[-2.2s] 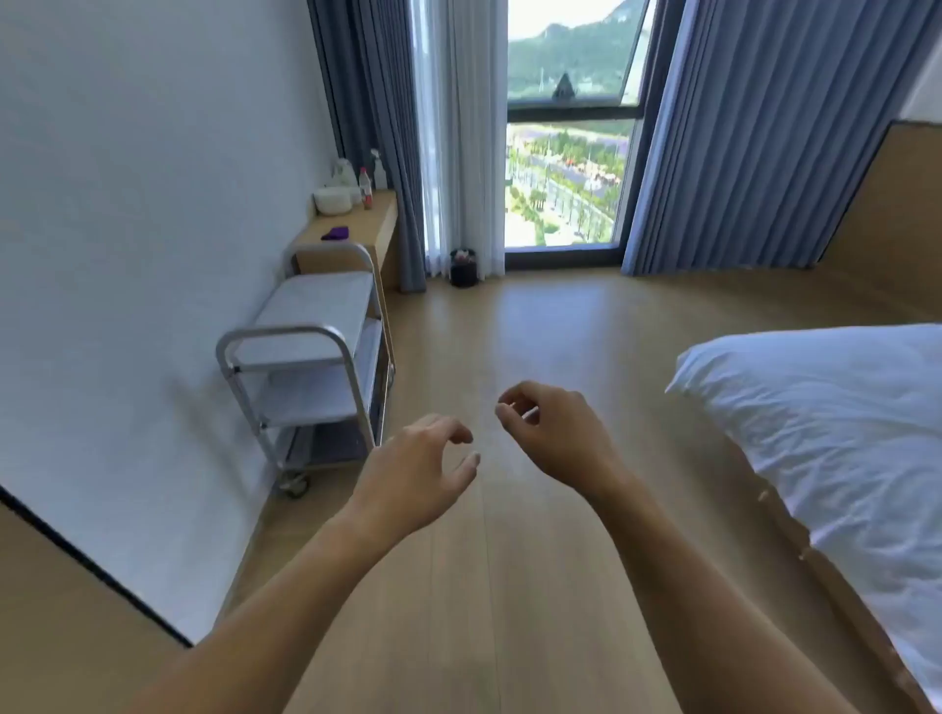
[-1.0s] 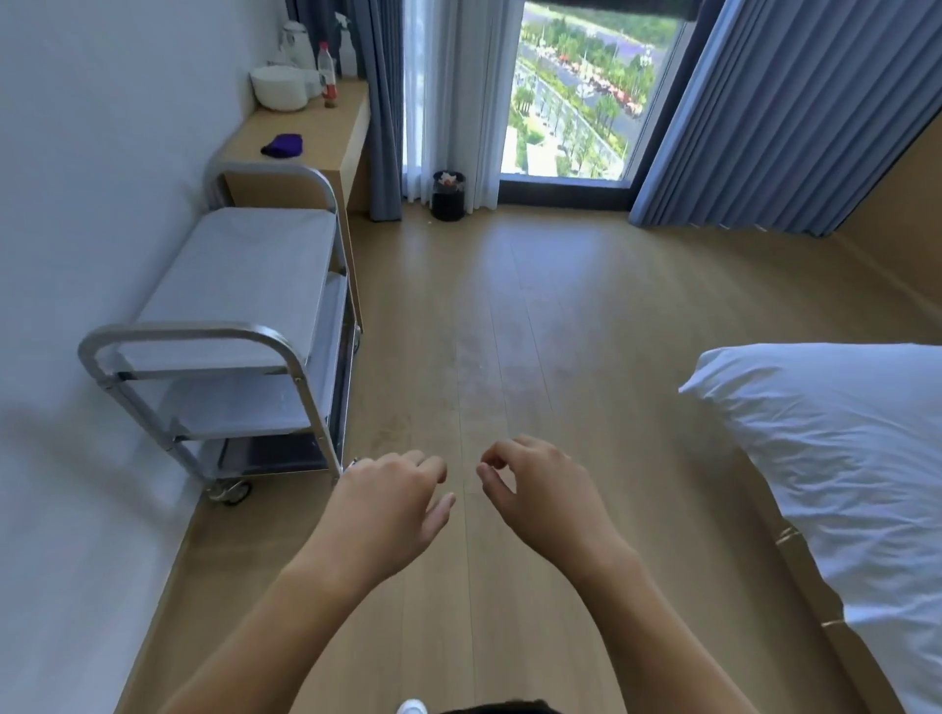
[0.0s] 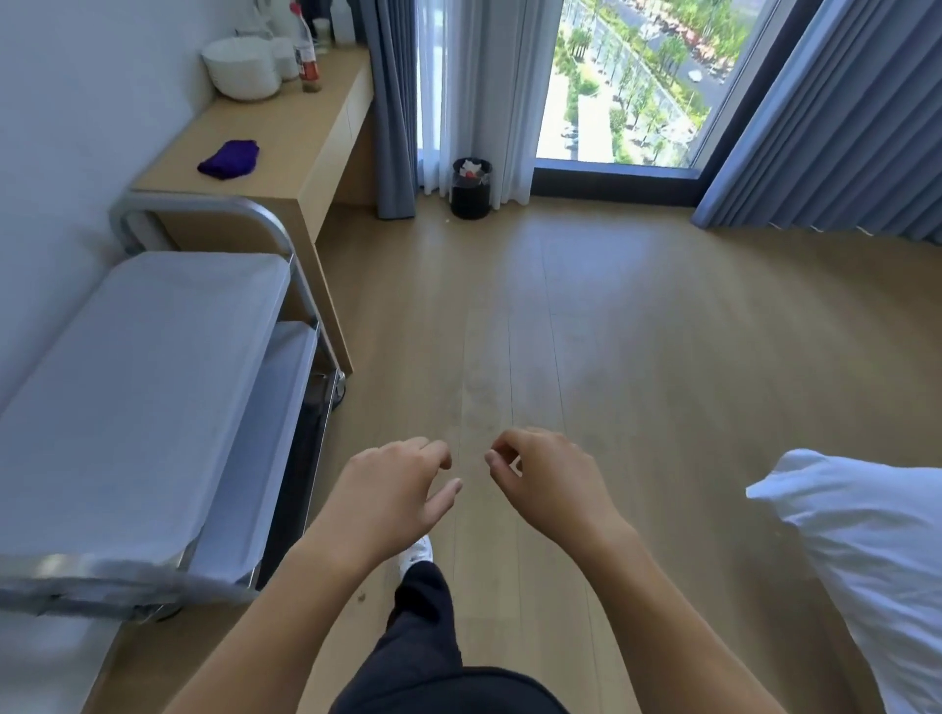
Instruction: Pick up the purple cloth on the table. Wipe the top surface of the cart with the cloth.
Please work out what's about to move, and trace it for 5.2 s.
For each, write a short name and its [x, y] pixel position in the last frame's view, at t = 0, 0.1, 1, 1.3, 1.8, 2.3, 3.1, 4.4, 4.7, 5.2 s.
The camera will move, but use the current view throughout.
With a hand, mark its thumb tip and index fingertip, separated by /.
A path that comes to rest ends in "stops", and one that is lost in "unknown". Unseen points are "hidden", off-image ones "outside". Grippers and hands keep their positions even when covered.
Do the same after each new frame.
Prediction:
purple cloth: [230, 159] [230, 159] [230, 159] [230, 159] [230, 159] [230, 159] [233, 149] [247, 313] [187, 365] [154, 459]
left hand: [464, 475]/[453, 459] [447, 410]/[437, 400] [397, 156]/[389, 159] [362, 120]/[353, 127] [263, 101]/[255, 108] [220, 128]/[217, 137] [254, 153]/[255, 162] [279, 306]/[279, 321] [216, 361]/[220, 375] [165, 457]/[162, 465]
right hand: [490, 449]/[493, 457] [471, 387]/[473, 383] [405, 146]/[407, 154] [375, 104]/[377, 113] [271, 85]/[273, 93] [215, 125]/[212, 133] [249, 148]/[223, 150] [266, 308]/[230, 324] [203, 359]/[162, 378] [162, 452]/[131, 463]

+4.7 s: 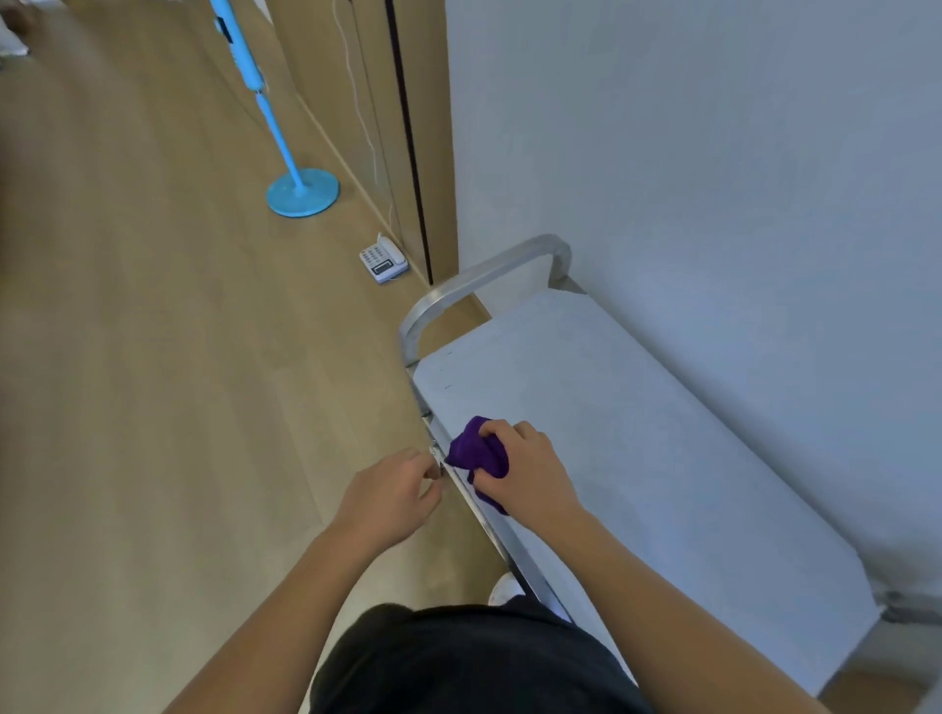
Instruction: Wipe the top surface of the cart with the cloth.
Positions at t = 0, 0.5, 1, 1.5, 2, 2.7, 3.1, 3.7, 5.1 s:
purple cloth: [478, 453] [478, 399] [478, 402] [471, 392] [479, 385] [538, 412] [532, 399] [583, 379] [524, 358]
left hand: [443, 472]/[441, 470] [450, 397]/[456, 396] [415, 391]/[432, 382] [409, 392]/[436, 374] [402, 395]/[432, 372] [441, 389]/[465, 373] [464, 382]/[480, 370] [467, 377]/[483, 369] [448, 390]/[470, 371]
right hand: [474, 472]/[483, 427] [475, 405]/[492, 386] [453, 428]/[474, 393] [456, 401]/[482, 392] [443, 391]/[475, 364] [511, 402]/[541, 388] [505, 382]/[531, 376] [559, 366]/[588, 360] [495, 355]/[515, 340]

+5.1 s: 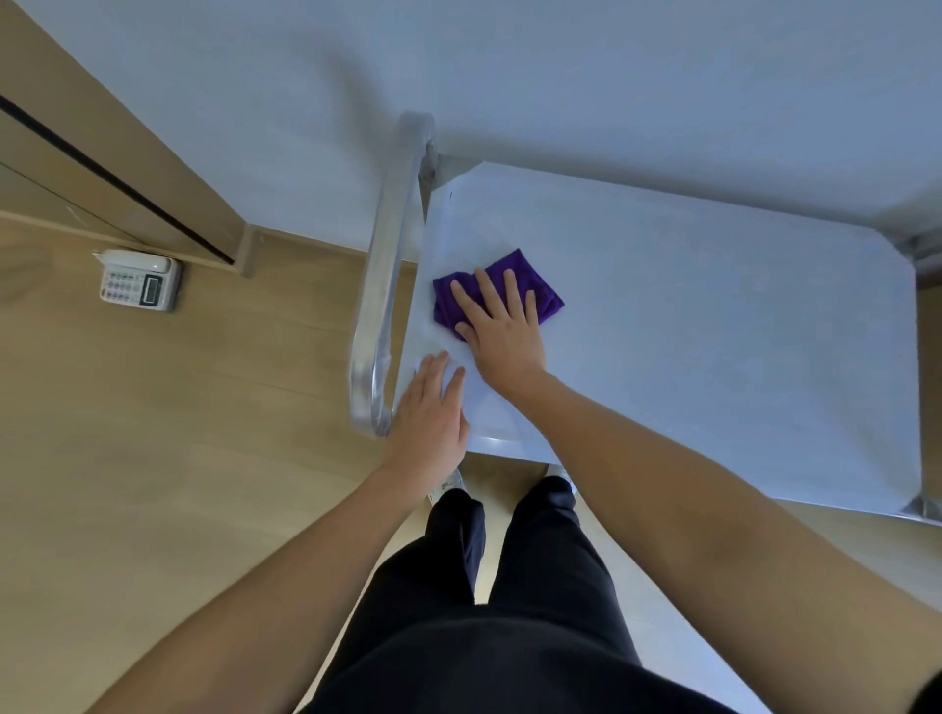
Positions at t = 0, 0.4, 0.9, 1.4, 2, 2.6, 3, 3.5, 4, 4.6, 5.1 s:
purple cloth: [496, 297] [505, 360] [543, 380] [707, 422] [660, 434] [667, 439] [614, 430] [563, 415] [648, 422] [890, 460] [823, 425]
left hand: [457, 409]/[455, 365] [454, 439]/[456, 388] [497, 447]/[497, 403] [579, 459]/[581, 425] [578, 463]/[583, 419] [500, 455]/[507, 410] [474, 448]/[498, 403] [472, 446]/[495, 398] [532, 425]/[542, 401] [715, 456]/[714, 424] [700, 464]/[712, 430]
right hand: [464, 322]/[464, 284] [478, 400]/[474, 365] [518, 414]/[514, 378] [678, 444]/[687, 410] [630, 454]/[634, 421] [627, 454]/[636, 423] [583, 445]/[592, 413] [524, 430]/[536, 397] [619, 432]/[626, 401] [871, 467]/[882, 443] [795, 435]/[803, 408]

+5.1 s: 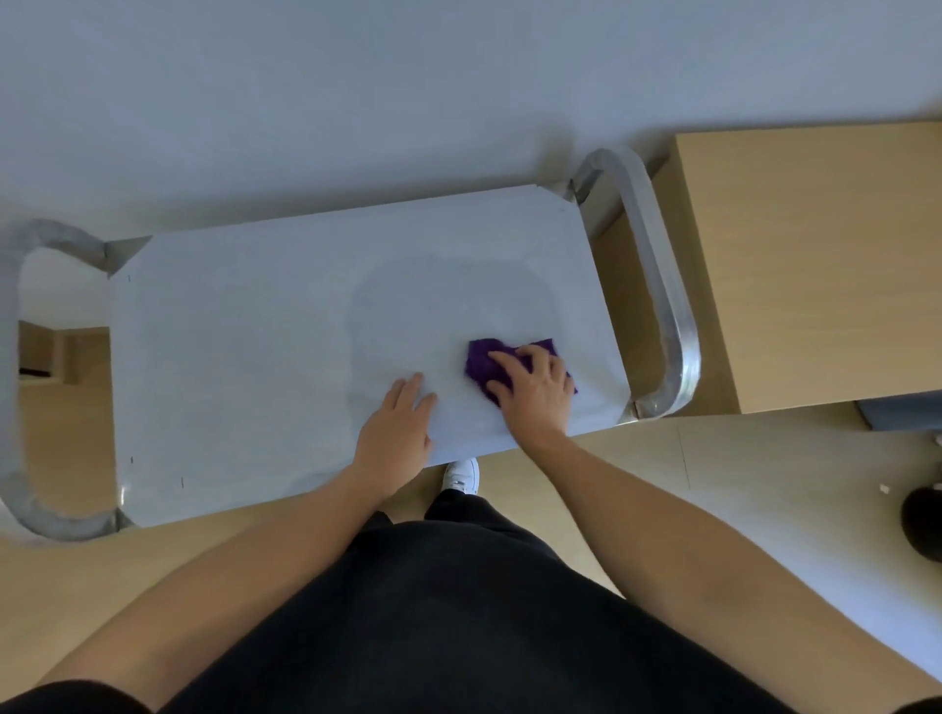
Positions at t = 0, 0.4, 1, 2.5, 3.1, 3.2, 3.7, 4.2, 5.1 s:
purple cloth: [515, 367] [527, 362] [553, 327] [326, 390] [341, 376] [406, 361] [326, 390] [324, 369] [453, 286]
left hand: [419, 438]/[428, 402] [421, 430]/[430, 396] [414, 429]/[431, 387] [260, 462]/[270, 414] [262, 451]/[271, 402] [263, 449]/[272, 402] [259, 453]/[270, 405] [272, 441]/[280, 410] [411, 404]/[412, 362]
right hand: [493, 384]/[498, 356] [497, 378]/[503, 348] [527, 330]/[540, 305] [318, 403]/[323, 372] [341, 387]/[346, 357] [406, 369]/[416, 344] [324, 404]/[333, 371] [326, 383]/[330, 351] [447, 305]/[443, 276]

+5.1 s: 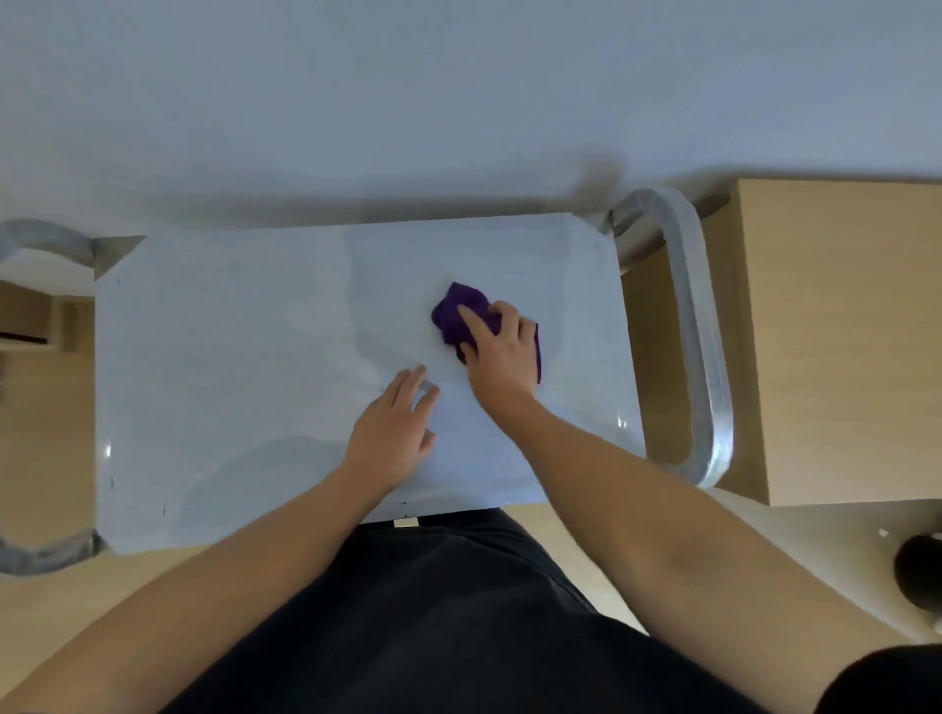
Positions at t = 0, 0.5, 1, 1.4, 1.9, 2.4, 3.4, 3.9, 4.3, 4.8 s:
purple cloth: [478, 325] [482, 294] [517, 261] [570, 241] [566, 239] [572, 243] [376, 325] [294, 351] [390, 298] [439, 263]
left hand: [422, 447]/[426, 402] [428, 436]/[433, 388] [432, 434]/[436, 387] [432, 434]/[438, 388] [435, 433]/[439, 386] [437, 433]/[440, 386] [295, 450]/[312, 406] [270, 452]/[293, 407] [253, 450]/[287, 411] [253, 445]/[289, 409]
right hand: [469, 347]/[468, 313] [466, 309]/[472, 282] [505, 278]/[514, 254] [563, 251]/[579, 219] [557, 268]/[558, 224] [573, 281]/[577, 225] [399, 362]/[382, 319] [318, 381]/[284, 338] [369, 325]/[371, 277] [442, 291]/[448, 243]

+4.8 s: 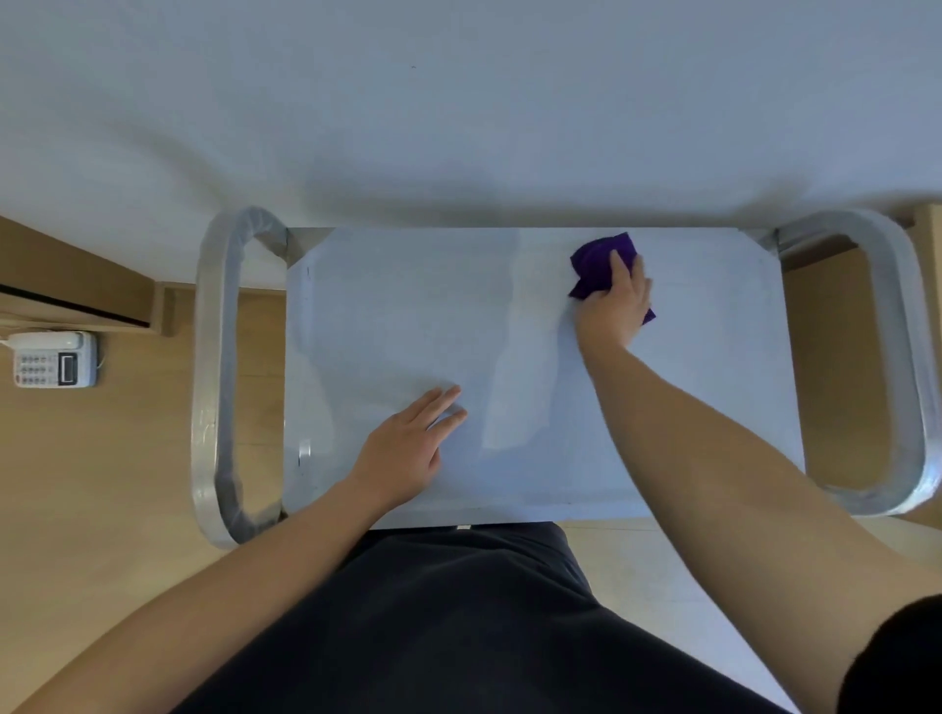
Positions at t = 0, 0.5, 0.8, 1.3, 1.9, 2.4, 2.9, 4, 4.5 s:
purple cloth: [609, 274] [526, 258] [453, 261] [502, 249] [494, 301] [467, 297] [437, 249] [512, 279] [522, 337]
left hand: [432, 443]/[464, 409] [433, 437]/[464, 398] [427, 426]/[459, 393] [434, 423]/[458, 385] [435, 423]/[458, 380] [349, 423]/[353, 376] [341, 427]/[344, 376] [331, 433]/[347, 382] [372, 431]/[387, 388]
right hand: [612, 302]/[620, 255] [534, 291]/[521, 248] [456, 294]/[433, 250] [484, 274]/[481, 231] [495, 337]/[478, 296] [467, 322]/[464, 284] [442, 277]/[439, 239] [518, 319]/[513, 269] [540, 383]/[526, 334]

